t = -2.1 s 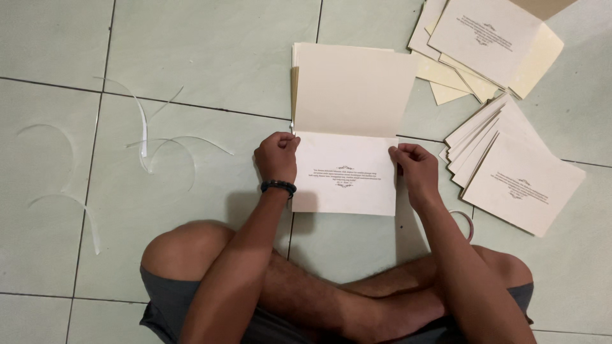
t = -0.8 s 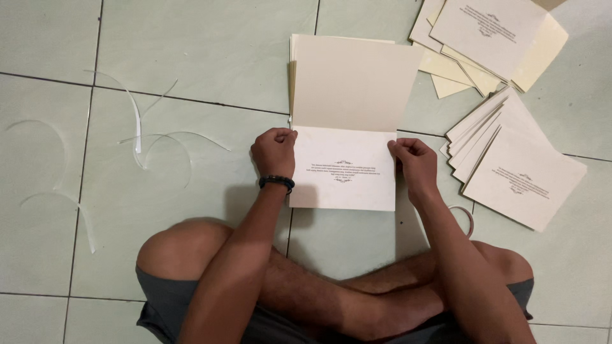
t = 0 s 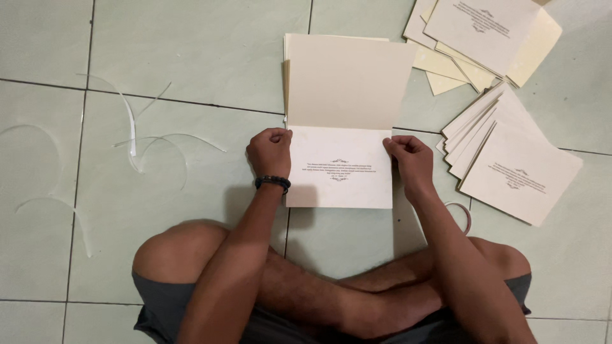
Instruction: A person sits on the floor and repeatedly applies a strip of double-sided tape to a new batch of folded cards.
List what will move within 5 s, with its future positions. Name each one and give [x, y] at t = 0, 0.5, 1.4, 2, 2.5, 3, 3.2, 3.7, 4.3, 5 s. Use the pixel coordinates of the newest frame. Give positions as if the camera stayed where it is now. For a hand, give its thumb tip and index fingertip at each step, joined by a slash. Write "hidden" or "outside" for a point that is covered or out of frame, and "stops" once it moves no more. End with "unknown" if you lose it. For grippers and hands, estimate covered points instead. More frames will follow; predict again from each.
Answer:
left hand: [287, 138]/[286, 136] [288, 138]/[286, 137] [287, 138]/[285, 137] [287, 138]/[286, 136] [287, 138]/[286, 136] [289, 139]/[287, 140] [288, 139]/[287, 139] [327, 168]/[334, 144] [291, 152]/[291, 138] [306, 169]/[293, 143]
right hand: [385, 146]/[389, 147] [385, 146]/[389, 147] [384, 147]/[388, 148] [385, 148]/[392, 146] [385, 148]/[393, 144] [386, 148]/[398, 142] [383, 149]/[392, 137] [346, 177]/[339, 147] [386, 164]/[388, 142] [362, 63]/[379, 41]

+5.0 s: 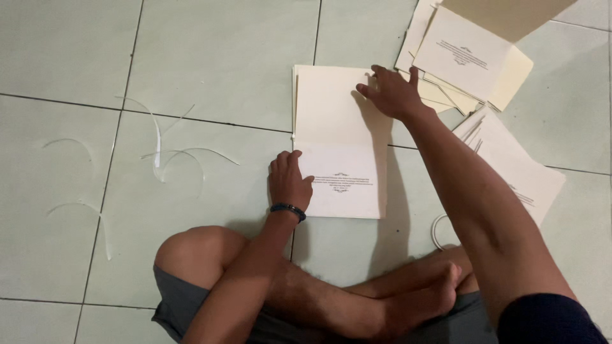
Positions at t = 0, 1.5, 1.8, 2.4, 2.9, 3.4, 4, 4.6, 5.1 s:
cream card cover with gold emblem: [339, 132] [340, 194] [338, 198] [336, 212] [343, 192] [339, 181] stops
left hand: [311, 183]/[300, 160] [326, 182]/[329, 157] [330, 188]/[332, 159] [342, 185]/[341, 185] [323, 168]/[320, 164] [311, 150]/[309, 146] [306, 152]/[304, 142] [346, 187]/[351, 161] [340, 184]/[327, 157]
right hand: [361, 90]/[375, 72] [323, 203]/[330, 171] [360, 180]/[365, 172] [353, 187]/[352, 181] [374, 165]/[376, 164] [377, 155]/[381, 158] [376, 156]/[377, 154] [338, 173]/[341, 150] [361, 180]/[364, 158]

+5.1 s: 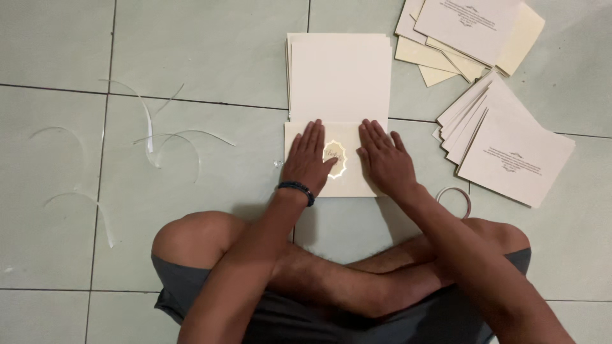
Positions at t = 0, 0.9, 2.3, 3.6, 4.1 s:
cream card cover with gold emblem: [335, 160] [339, 176] [343, 159] [347, 96] [350, 94]
left hand: [339, 161]/[323, 133] [309, 159]/[310, 148] [295, 129]/[304, 126] [301, 118]/[305, 121] [295, 109]/[306, 116]
right hand: [360, 155]/[362, 132] [344, 152]/[344, 141] [348, 203]/[331, 170] [345, 198]/[332, 155] [347, 198]/[335, 166]

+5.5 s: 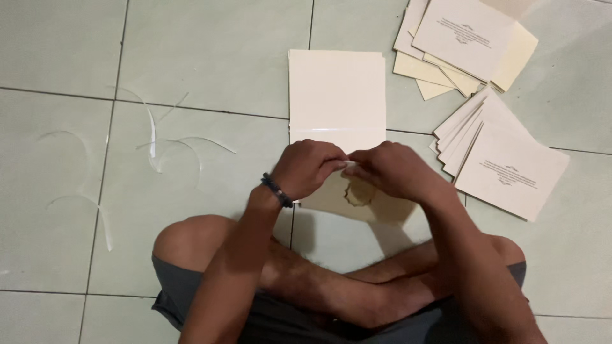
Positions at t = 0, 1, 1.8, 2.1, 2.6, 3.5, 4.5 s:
cream card cover with gold emblem: [356, 193] [339, 142] [337, 140] [338, 145] [350, 121] [474, 41] [474, 41]
left hand: [346, 167]/[348, 167] [321, 206]/[324, 181] [305, 202]/[315, 184] [320, 187]/[323, 171] [281, 132]/[290, 115] [301, 164]/[289, 147] [313, 186]/[305, 149]
right hand: [356, 177]/[355, 172] [324, 223]/[323, 189] [397, 198]/[387, 178] [412, 168]/[403, 153] [364, 186]/[370, 153] [433, 114]/[432, 113] [381, 146]/[394, 137]

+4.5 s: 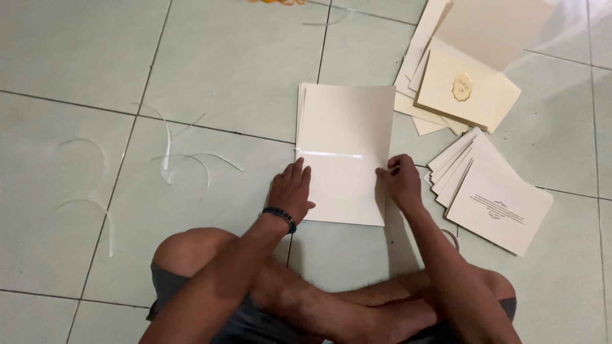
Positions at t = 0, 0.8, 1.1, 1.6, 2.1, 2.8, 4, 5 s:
cream card cover with gold emblem: [344, 155] [330, 147] [335, 151] [335, 154] [336, 154] [338, 155] stops
thin tape backing strip: [341, 155] [341, 155] [341, 155] [341, 155] [341, 155] [341, 155] [339, 154] [323, 163]
left hand: [313, 211]/[308, 175] [313, 211]/[310, 177] [314, 212]/[309, 177] [313, 211]/[308, 178] [311, 214]/[304, 180] [311, 213]/[304, 182] [309, 211]/[303, 175] [303, 185]/[309, 145]
right hand: [379, 178]/[392, 170] [390, 159]/[388, 150] [384, 174]/[389, 169] [382, 174]/[390, 169] [380, 171]/[387, 166] [380, 169]/[386, 167] [383, 169]/[388, 168] [327, 211]/[334, 209]

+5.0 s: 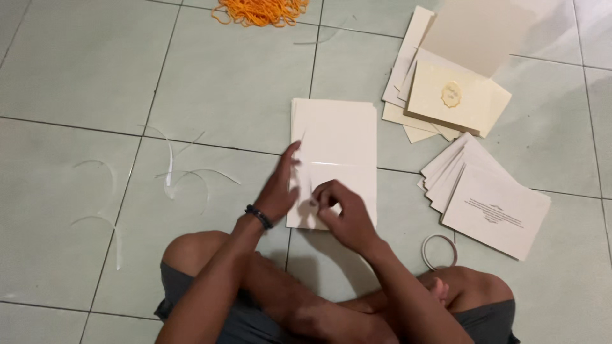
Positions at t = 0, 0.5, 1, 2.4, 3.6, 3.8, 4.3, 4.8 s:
cream card cover with gold emblem: [334, 164] [334, 164] [335, 160] [333, 189] [336, 192] [339, 188] [339, 168] [335, 157]
thin tape backing strip: [308, 167] [202, 121] stops
left hand: [296, 190]/[300, 151] [213, 160]/[172, 128] [324, 242]/[331, 210] [324, 219]/[324, 207] [328, 220]/[329, 207] [328, 228]/[328, 212] [336, 191]/[334, 177] [326, 196]/[327, 180]
right hand: [316, 214]/[323, 211] [350, 142]/[347, 128] [350, 144]/[354, 104] [310, 191]/[320, 167] [293, 186]/[290, 171] [331, 175]/[325, 163] [463, 182]/[463, 173] [504, 210]/[543, 226]

